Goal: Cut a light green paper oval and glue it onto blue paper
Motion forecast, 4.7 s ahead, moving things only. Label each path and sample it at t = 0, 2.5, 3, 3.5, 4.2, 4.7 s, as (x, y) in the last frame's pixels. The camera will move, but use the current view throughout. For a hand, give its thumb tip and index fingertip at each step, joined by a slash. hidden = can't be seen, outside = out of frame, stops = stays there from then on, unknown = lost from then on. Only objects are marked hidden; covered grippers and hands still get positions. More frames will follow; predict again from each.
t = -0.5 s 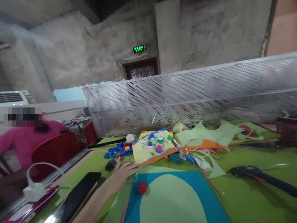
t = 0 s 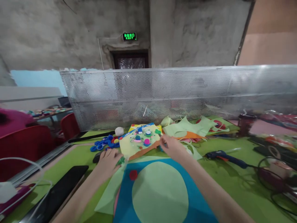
small clear bag of teal craft material: hidden (163, 145) (170, 139) (163, 145) (145, 161) (144, 170)
yellow paper collage decorated with bottle caps: (140, 139) (142, 138) (143, 133) (148, 134) stops
left hand: (122, 165)/(124, 158) (128, 153)/(128, 147) (134, 144)/(134, 138) (135, 149)/(136, 140) (145, 175)/(145, 180) (147, 187)/(143, 197)
right hand: (161, 147)/(161, 143) (164, 140)/(164, 145) (172, 134)/(173, 142) (167, 138)/(165, 143) (146, 171)/(153, 169) (145, 186)/(148, 189)

